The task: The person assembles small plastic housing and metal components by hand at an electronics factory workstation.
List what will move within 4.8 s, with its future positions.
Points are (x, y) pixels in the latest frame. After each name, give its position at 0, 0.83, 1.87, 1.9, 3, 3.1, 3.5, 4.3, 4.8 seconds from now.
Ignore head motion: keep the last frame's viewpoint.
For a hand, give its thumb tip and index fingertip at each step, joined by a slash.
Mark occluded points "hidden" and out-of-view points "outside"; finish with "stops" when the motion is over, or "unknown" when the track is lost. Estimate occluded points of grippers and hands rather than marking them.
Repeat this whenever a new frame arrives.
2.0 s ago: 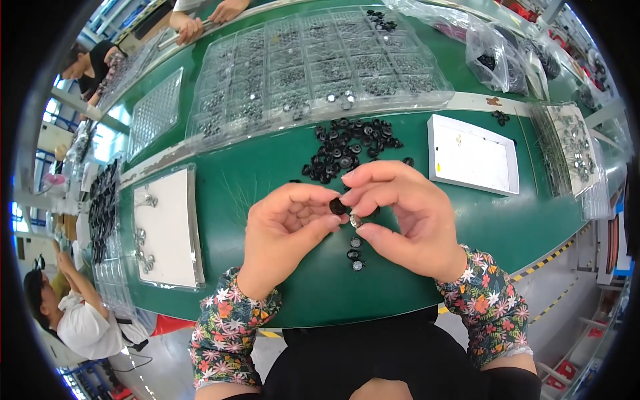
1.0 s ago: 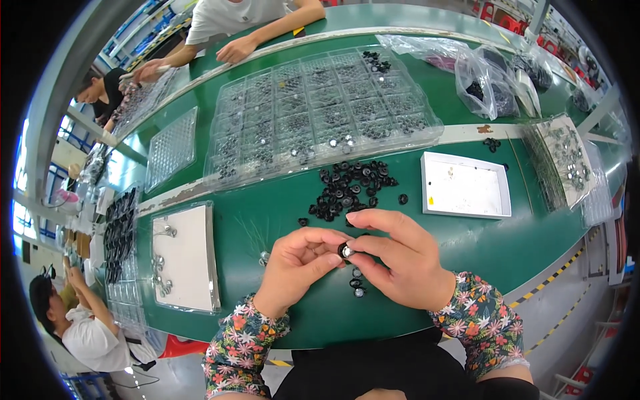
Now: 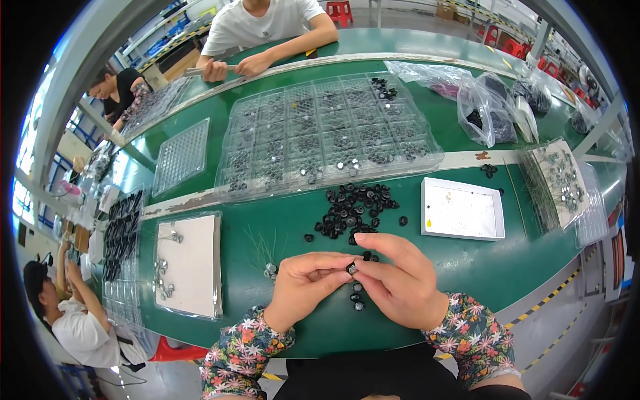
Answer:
black round plastic housing: (351, 268) (357, 274) (348, 260) (349, 260) (351, 263) (349, 262) (343, 260) (322, 236) (358, 280)
silver metal disc with thin wires: (353, 269) (357, 276) hidden hidden hidden hidden (343, 260) (322, 236) (358, 280)
left hand: (349, 279)/(356, 259) (353, 284)/(359, 267) (346, 268)/(352, 253) (346, 267)/(352, 254) (347, 267)/(352, 258) (346, 267)/(351, 255) (345, 271)/(355, 246) (326, 245)/(330, 225) (360, 290)/(362, 273)
right hand: (366, 274)/(369, 264) (362, 279)/(371, 267) (358, 266)/(370, 261) (357, 267)/(370, 262) (359, 267)/(368, 266) (357, 267)/(366, 265) (359, 263)/(359, 259) (425, 210)/(426, 210) (381, 257)/(382, 255)

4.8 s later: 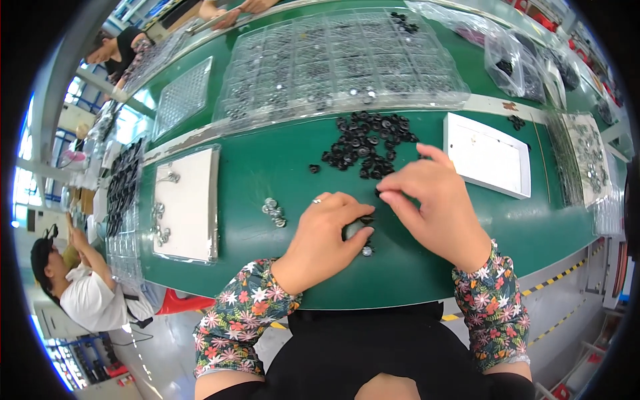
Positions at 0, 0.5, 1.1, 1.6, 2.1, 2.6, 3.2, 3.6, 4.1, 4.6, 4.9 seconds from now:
silver metal disc with thin wires: hidden (279, 221) (284, 218) (304, 197) (338, 198) (333, 193) (343, 198) (347, 205) (347, 207) (343, 198) (344, 202)
left hand: (367, 232)/(371, 212) (282, 229)/(280, 215) (292, 225)/(285, 211) (292, 219)/(283, 200) (325, 186)/(333, 186) (333, 202)/(340, 181) (344, 208)/(348, 187) (345, 212)/(351, 194) (342, 215)/(355, 197) (340, 208)/(344, 190) (344, 209)/(348, 192)
right hand: (394, 193)/(395, 192) (358, 215)/(358, 215) (302, 210)/(300, 205) (318, 197)/(320, 193) (361, 203)/(357, 188) (361, 199)/(350, 178) (354, 209)/(363, 197) (357, 206)/(360, 199) (355, 208)/(355, 200) (358, 210)/(363, 200) (362, 211)/(364, 199)

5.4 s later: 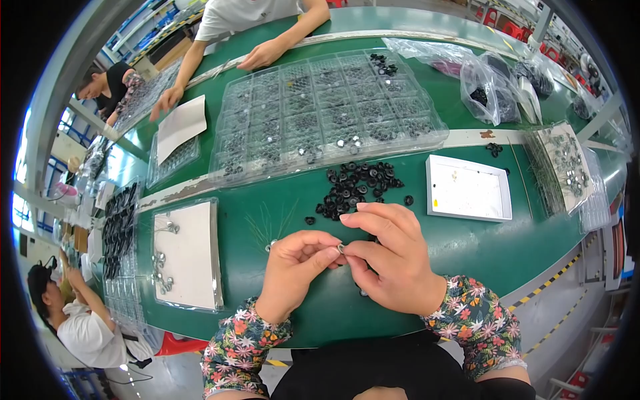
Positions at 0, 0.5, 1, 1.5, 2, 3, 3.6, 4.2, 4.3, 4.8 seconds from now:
silver metal disc with thin wires: (341, 248) (342, 251) (344, 255) (338, 245) (343, 240) (399, 200) (378, 217) (356, 240) stops
black round plastic housing: hidden hidden hidden hidden hidden (359, 226) (364, 221) (344, 240) stops
left hand: (337, 253)/(341, 243) (336, 252)/(338, 246) (337, 254)/(343, 250) (327, 245)/(338, 241) (330, 238)/(346, 236) (356, 245)/(362, 230) (364, 239)/(360, 225) (336, 244)/(348, 225) (335, 241)/(348, 223) (341, 249)/(349, 228)
right hand: (359, 257)/(360, 251) (359, 256)/(361, 251) (359, 259)/(365, 256) (453, 195)/(457, 193) (362, 253)/(363, 238) (409, 206)/(415, 198) (391, 226)/(400, 217) (370, 248)/(375, 237) stops

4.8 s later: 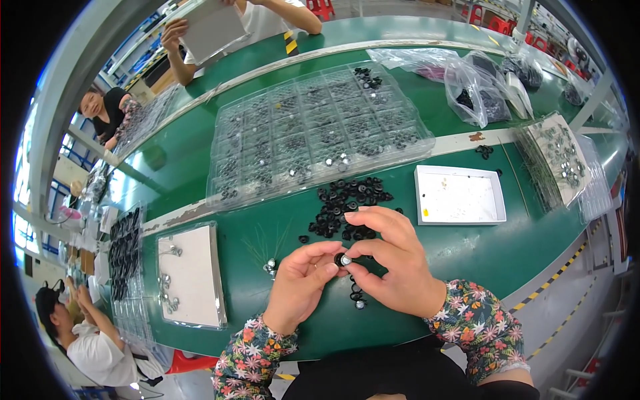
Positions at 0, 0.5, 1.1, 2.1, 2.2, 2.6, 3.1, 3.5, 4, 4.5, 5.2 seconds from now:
silver metal disc with thin wires: (346, 260) (344, 262) (344, 264) (347, 266) (348, 265) (349, 263) (330, 251) (337, 257) (342, 261) (339, 259) (336, 256)
black round plastic housing: (340, 259) (340, 260) (342, 262) (347, 265) (348, 264) (349, 262) (330, 251) (337, 257) (341, 259) (344, 265) (336, 256)
left hand: (333, 266)/(339, 245) (333, 267)/(339, 247) (337, 271)/(342, 254) (341, 274)/(345, 259) (342, 276)/(347, 261) (347, 276)/(352, 260) (325, 257)/(330, 238) (334, 264)/(338, 246) (344, 267)/(347, 252) (344, 268)/(348, 259) (342, 266)/(346, 241)

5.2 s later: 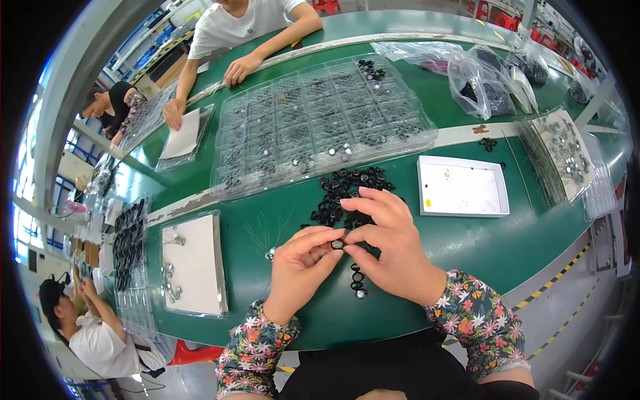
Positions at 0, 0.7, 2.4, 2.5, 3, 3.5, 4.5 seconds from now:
silver metal disc with thin wires: (337, 244) (337, 242) (351, 254) (351, 255) (357, 266) (351, 266) (351, 266)
black round plastic housing: (337, 244) (338, 242) (351, 253) (351, 254) (357, 266) (351, 266) (351, 266)
left hand: (343, 255)/(346, 229) (333, 251)/(336, 235) (353, 255)/(353, 240) (354, 257)/(355, 244) (360, 271)/(362, 261) (283, 250)/(277, 248) (266, 257)/(267, 258)
right hand: (358, 248)/(362, 243) (359, 250)/(363, 247) (370, 255)/(369, 246) (371, 257)/(370, 248) (387, 269)/(382, 264) (371, 266)/(364, 260) (280, 258)/(281, 256)

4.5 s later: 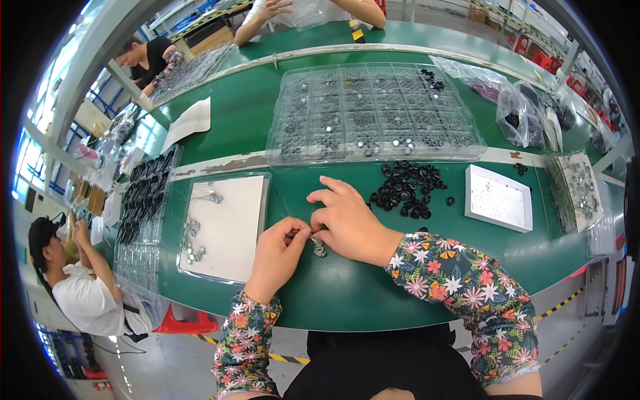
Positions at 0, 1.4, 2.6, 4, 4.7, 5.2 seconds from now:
silver metal disc with thin wires: (312, 234) (376, 223) (382, 227) (380, 226) (389, 230) (393, 230)
left hand: (310, 231)/(310, 233) (381, 231)/(381, 217) (377, 231)/(379, 221) (376, 226)/(384, 219) (380, 226)/(389, 227) (381, 228)/(393, 228)
right hand: (323, 234)/(326, 232) (417, 207)/(411, 207) (400, 236)/(402, 229) (450, 205)/(453, 203) (433, 225)/(436, 213) (406, 238)/(406, 225)

